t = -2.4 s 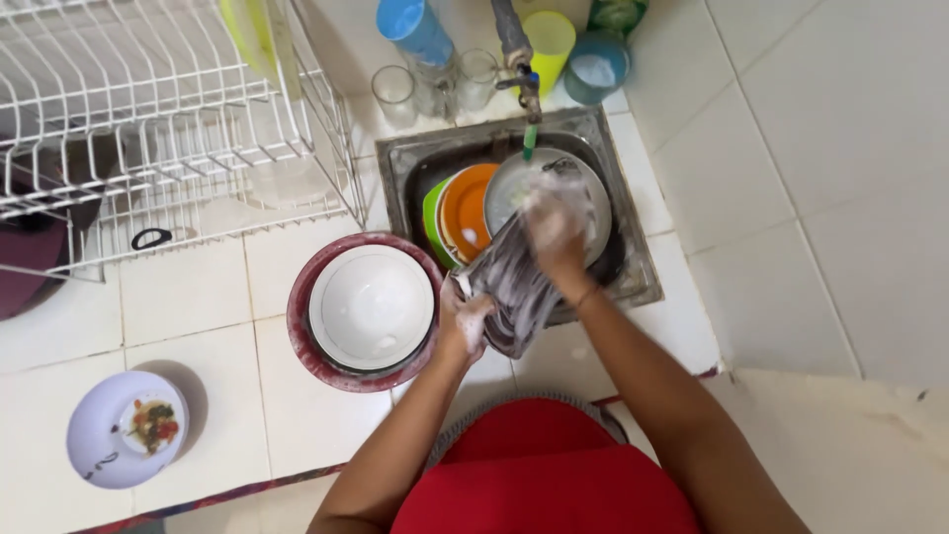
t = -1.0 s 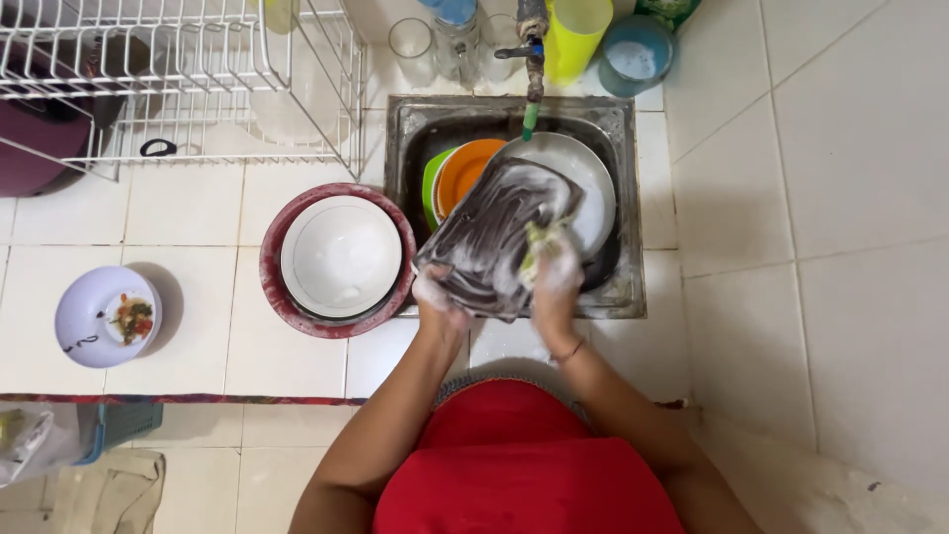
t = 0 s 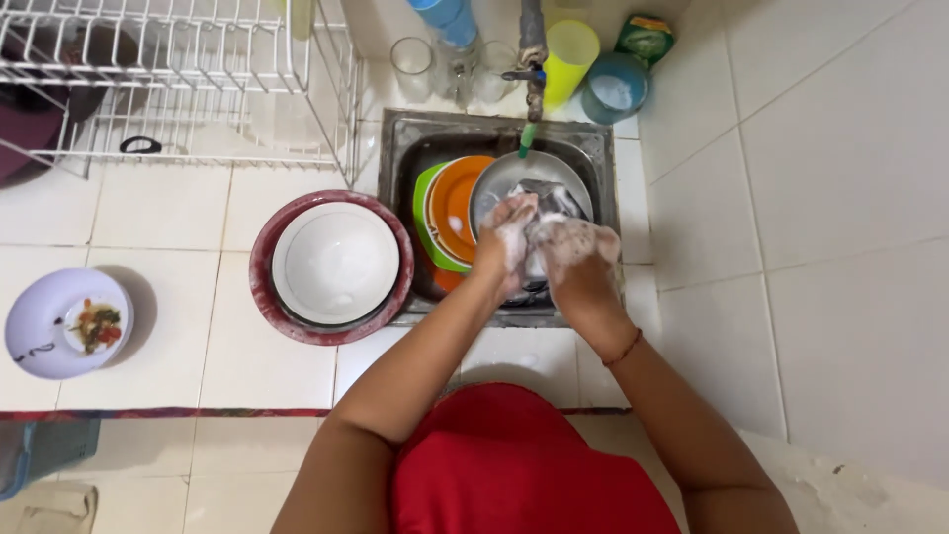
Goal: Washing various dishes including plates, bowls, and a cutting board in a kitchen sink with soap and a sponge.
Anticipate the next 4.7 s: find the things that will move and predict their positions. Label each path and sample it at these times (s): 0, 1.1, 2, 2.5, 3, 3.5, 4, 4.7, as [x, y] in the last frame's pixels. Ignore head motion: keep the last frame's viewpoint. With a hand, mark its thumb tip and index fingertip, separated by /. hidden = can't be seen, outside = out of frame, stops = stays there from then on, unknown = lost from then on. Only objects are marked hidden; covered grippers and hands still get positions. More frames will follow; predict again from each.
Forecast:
dark brown rectangular tray: [540, 225] [562, 201] [575, 196] [563, 199] [520, 213] [521, 225] [512, 244] [509, 262]
yellow-green sponge: [571, 237] [587, 228] [582, 216] [600, 229] [546, 259] [539, 240] [550, 207] [572, 206]
left hand: [528, 203]/[527, 192] [538, 194]/[529, 189] [541, 217]/[536, 212] [530, 211]/[522, 203] [516, 225]/[486, 227] [466, 248]/[478, 246] [485, 282]/[462, 261] [459, 307]/[455, 259]
right hand: [548, 251]/[543, 231] [605, 260]/[596, 242] [576, 227]/[588, 214] [598, 227]/[608, 222] [555, 249]/[555, 243] [546, 247]/[564, 230] [553, 215]/[559, 202] [559, 202]/[578, 181]

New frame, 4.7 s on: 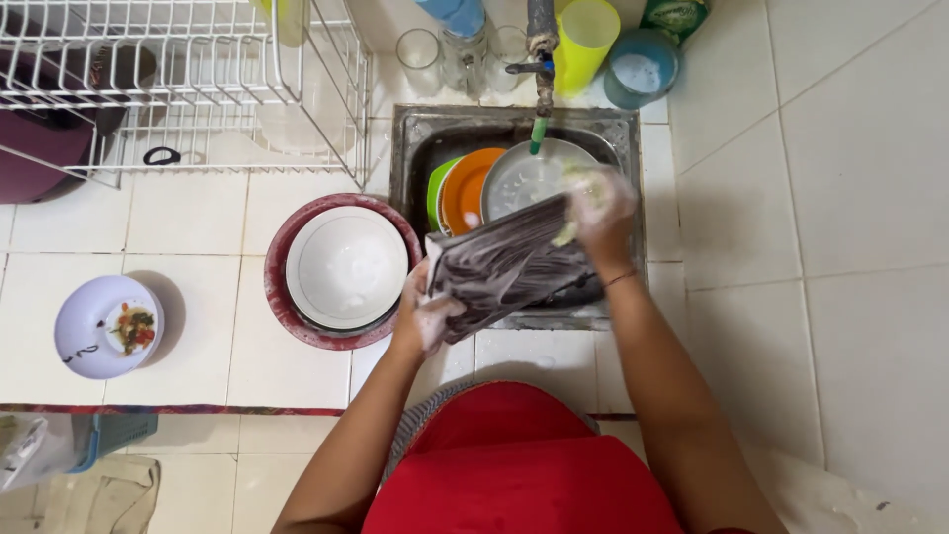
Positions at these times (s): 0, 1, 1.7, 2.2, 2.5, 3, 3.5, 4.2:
dark brown rectangular tray: [513, 261] [504, 240] [504, 234] [529, 240] [524, 244] [509, 250] [502, 244] [506, 240]
yellow-green sponge: [581, 200] hidden [609, 251] [593, 276] [583, 291] [535, 239] [524, 235] [466, 271]
left hand: [460, 308]/[457, 258] [405, 234]/[406, 221] [444, 237]/[434, 225] [489, 290]/[455, 241] [435, 240]/[465, 234] [445, 251]/[462, 253] [446, 258]/[459, 252] [439, 249]/[455, 241]
right hand: [568, 196]/[588, 172] [639, 146]/[609, 135] [624, 218]/[599, 218] [593, 258]/[591, 248] [582, 253]/[575, 252] [520, 244]/[526, 226] [514, 251]/[519, 230] [467, 272]/[460, 259]

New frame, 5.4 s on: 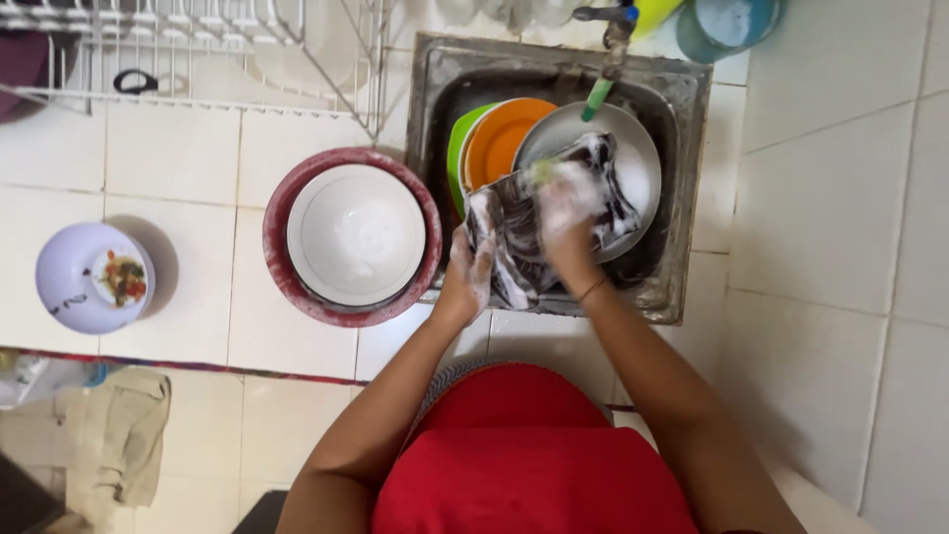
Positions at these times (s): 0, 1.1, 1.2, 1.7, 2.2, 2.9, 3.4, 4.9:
dark brown rectangular tray: [546, 220] [555, 215] [555, 215] [546, 225] [546, 195] [539, 206] [546, 228] [550, 225]
yellow-green sponge: [549, 178] [511, 189] [502, 229] [603, 142] [539, 227] [679, 182] [636, 211] [652, 195]
left hand: [489, 243]/[482, 220] [485, 235]/[477, 221] [497, 239]/[482, 223] [514, 269]/[510, 249] [492, 242]/[485, 238] [486, 257]/[480, 247] [493, 272]/[484, 244] [494, 256]/[488, 233]
right hand: [553, 192]/[552, 175] [518, 209]/[516, 185] [514, 232]/[516, 212] [592, 157]/[596, 146] [555, 233]/[569, 222] [669, 193]/[680, 181] [635, 178]/[632, 180] [652, 198]/[651, 185]

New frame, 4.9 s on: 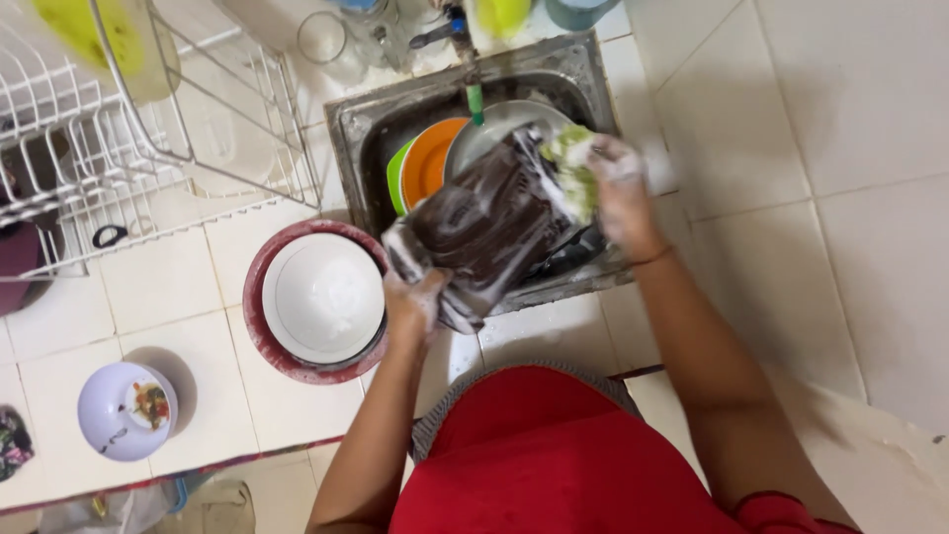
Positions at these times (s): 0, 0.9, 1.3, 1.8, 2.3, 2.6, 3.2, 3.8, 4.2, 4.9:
dark brown rectangular tray: [486, 227] [496, 247] [470, 253] [489, 238] [498, 229] [494, 232] [462, 224] [466, 219] [486, 211] [499, 240]
yellow-green sponge: [572, 166] [502, 180] [465, 214] [460, 304] [496, 238] [463, 202] [525, 190] [507, 249] [519, 232] [599, 161]
left hand: [445, 273]/[434, 254] [413, 250]/[444, 280] [414, 247]/[448, 271] [428, 238]/[446, 238] [486, 256]/[471, 230] [483, 276]/[472, 254] [436, 271]/[426, 251] [431, 256]/[424, 250] [440, 261]/[439, 247] [443, 288]/[438, 260]
right hand: [573, 169]/[567, 158] [492, 206]/[491, 188] [456, 218]/[460, 212] [465, 317]/[449, 297] [514, 230]/[515, 223] [489, 195]/[487, 184] [517, 212]/[511, 195] [506, 248]/[493, 232] [516, 225]/[521, 209] [575, 129]/[570, 115]

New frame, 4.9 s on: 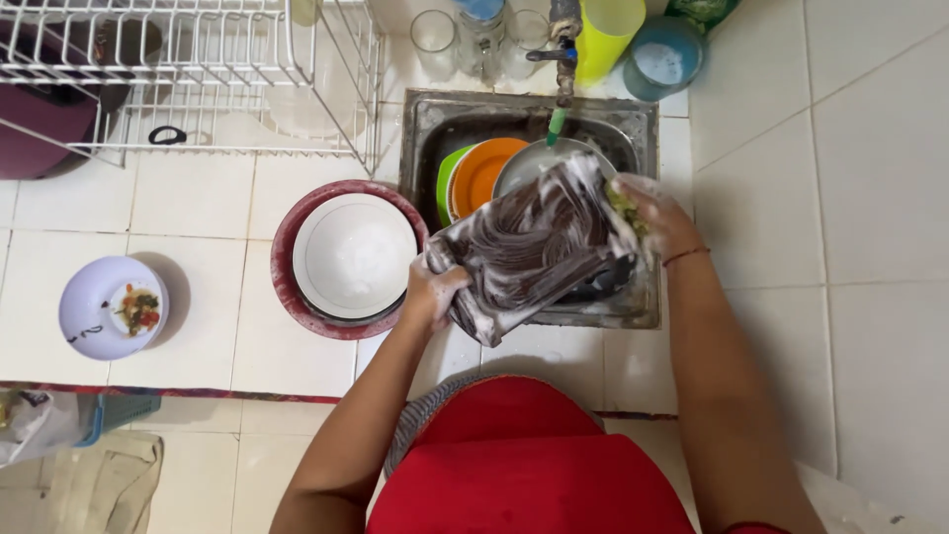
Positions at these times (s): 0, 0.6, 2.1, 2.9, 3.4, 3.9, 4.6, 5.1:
dark brown rectangular tray: [529, 246] [533, 255] [543, 245] [542, 231] [563, 248] [562, 254] [520, 262] [547, 239]
yellow-green sponge: [626, 209] [570, 196] [581, 200] [517, 242] [666, 211] [634, 227] [584, 253] [519, 218]
left hand: [467, 275]/[468, 249] [497, 279]/[493, 255] [495, 248]/[489, 243] [501, 240]/[493, 239] [513, 251]/[491, 235] [502, 233]/[463, 195] [466, 253]/[464, 248] [494, 286]/[490, 228]
right hand: [613, 175]/[610, 163] [560, 187]/[564, 171] [560, 218]/[558, 197] [546, 234]/[540, 216] [696, 181]/[666, 175] [632, 272]/[622, 231] [592, 271]/[572, 249] [531, 237]/[516, 218]

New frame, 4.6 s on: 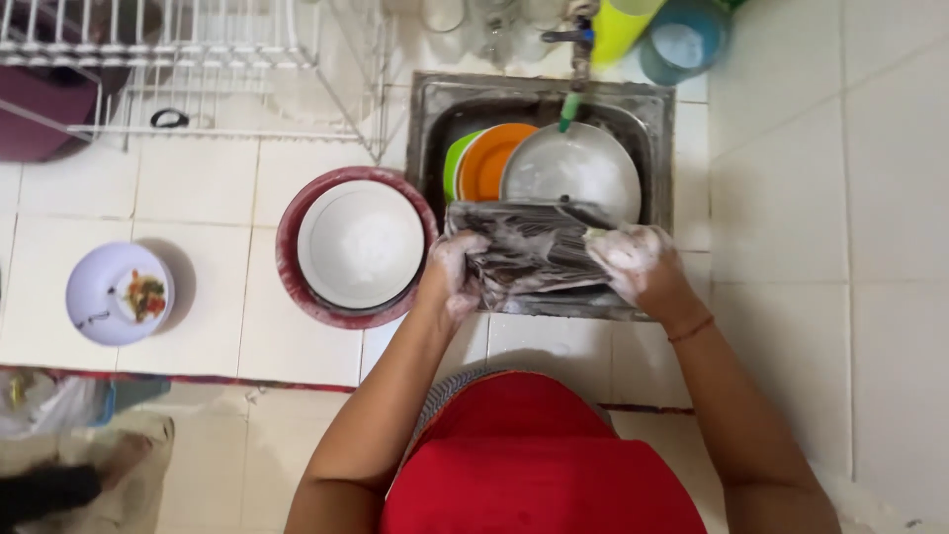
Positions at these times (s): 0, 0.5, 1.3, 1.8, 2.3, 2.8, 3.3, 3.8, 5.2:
dark brown rectangular tray: [537, 252] [571, 230] [563, 255] [553, 226] [436, 258] [352, 251] stops
yellow-green sponge: [605, 246] [540, 208] [525, 212] [541, 232] [554, 222] [475, 225] [632, 222] [689, 250] [665, 216]
round metal pot lid: [571, 190] [571, 190] [571, 190] [571, 190] [571, 190] [571, 190] [569, 200] [595, 210] [587, 228]
left hand: [482, 241]/[479, 236] [511, 277]/[508, 217] [506, 299]/[497, 231] [503, 258]/[492, 225] [352, 331]/[364, 324] [257, 302]/[282, 272] [540, 288]/[565, 260] [597, 258]/[602, 251] [535, 217]/[524, 177]
right hand: [612, 266]/[593, 242] [552, 228]/[538, 208] [548, 203]/[543, 193] [554, 246]/[558, 223] [553, 210]/[524, 208] [471, 220]/[479, 205] [649, 210]/[648, 200] [681, 244]/[699, 233] [634, 214]/[649, 200]

